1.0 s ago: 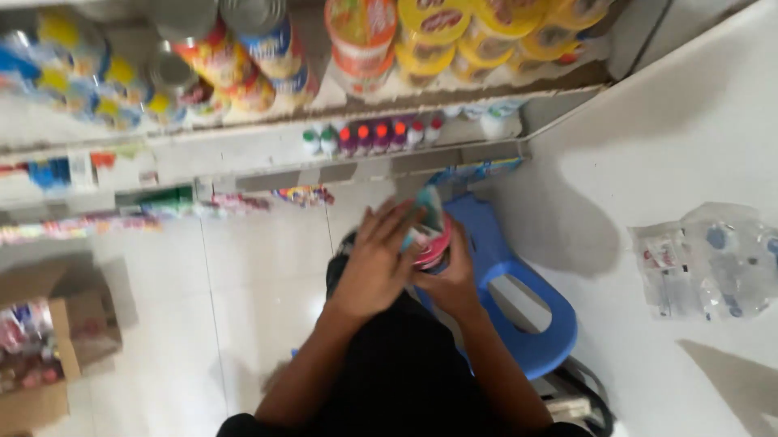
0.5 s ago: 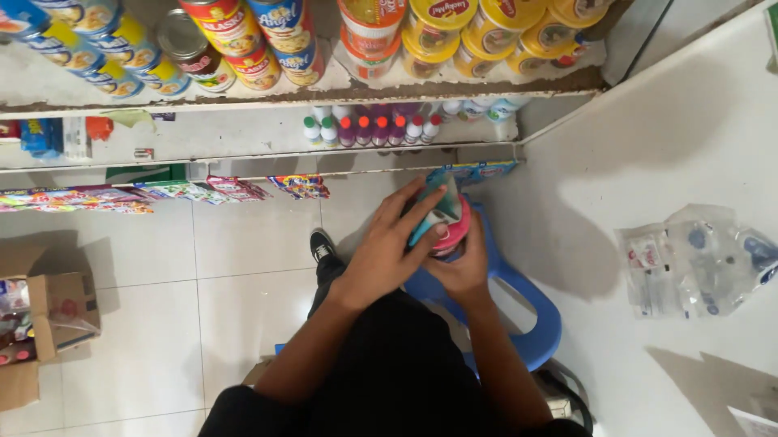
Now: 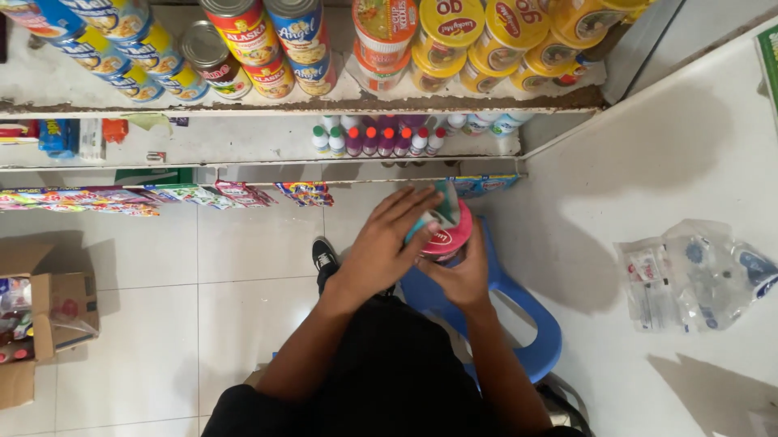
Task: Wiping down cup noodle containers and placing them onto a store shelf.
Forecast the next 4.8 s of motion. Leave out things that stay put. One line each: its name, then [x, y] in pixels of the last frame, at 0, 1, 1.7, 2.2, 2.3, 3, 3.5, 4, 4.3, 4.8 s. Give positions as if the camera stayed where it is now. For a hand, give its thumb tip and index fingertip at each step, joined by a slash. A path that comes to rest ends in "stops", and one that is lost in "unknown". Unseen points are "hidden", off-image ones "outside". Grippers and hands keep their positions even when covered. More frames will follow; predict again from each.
pink-lidded cup noodle: [447, 237] [474, 239] [493, 260] [506, 274] [513, 275] [505, 213] [461, 185] [451, 142] [455, 127] [483, 73]
teal and blue cleaning cloth: [438, 209] [468, 197] [493, 234] [520, 251] [530, 254] [461, 195] [421, 171] [400, 151] [392, 134] [394, 109]
left hand: [437, 230]/[444, 198] [461, 255]/[469, 212] [491, 286]/[505, 248] [496, 265]/[522, 238] [501, 264]/[530, 242] [450, 207]/[466, 193] [414, 165]/[440, 170] [394, 123]/[417, 146] [385, 98]/[404, 129] [389, 71]/[408, 89]
right hand: [406, 260]/[448, 210] [436, 247]/[474, 211] [458, 251]/[482, 227] [459, 270]/[514, 246] [463, 270]/[523, 249] [473, 224]/[507, 222] [418, 189]/[477, 188] [478, 155]/[488, 146] [403, 133]/[472, 131] [438, 85]/[521, 87]

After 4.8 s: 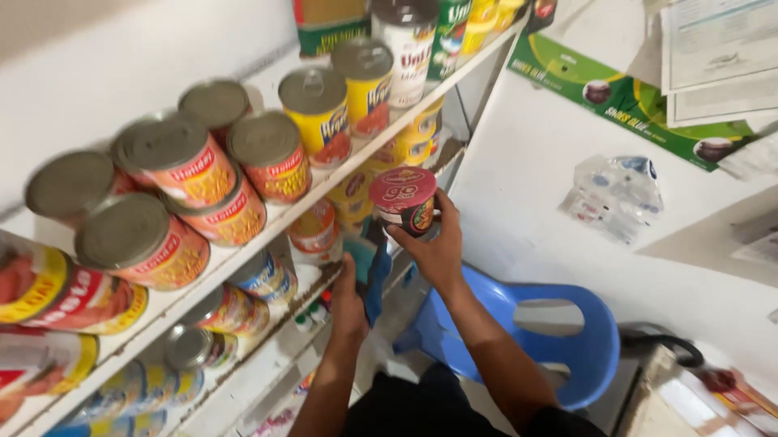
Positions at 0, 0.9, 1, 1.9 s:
pink-lidded cup noodle: [405, 202] [382, 153] [383, 152] [371, 157]
teal and blue cleaning cloth: [368, 267] [384, 285] [385, 287] [385, 301]
left hand: [348, 250]/[362, 245] [359, 283]/[378, 272] [360, 287]/[381, 275] [362, 310]/[369, 300]
right hand: [387, 232]/[432, 189] [366, 170]/[393, 131] [367, 170]/[392, 132] [369, 186]/[389, 147]

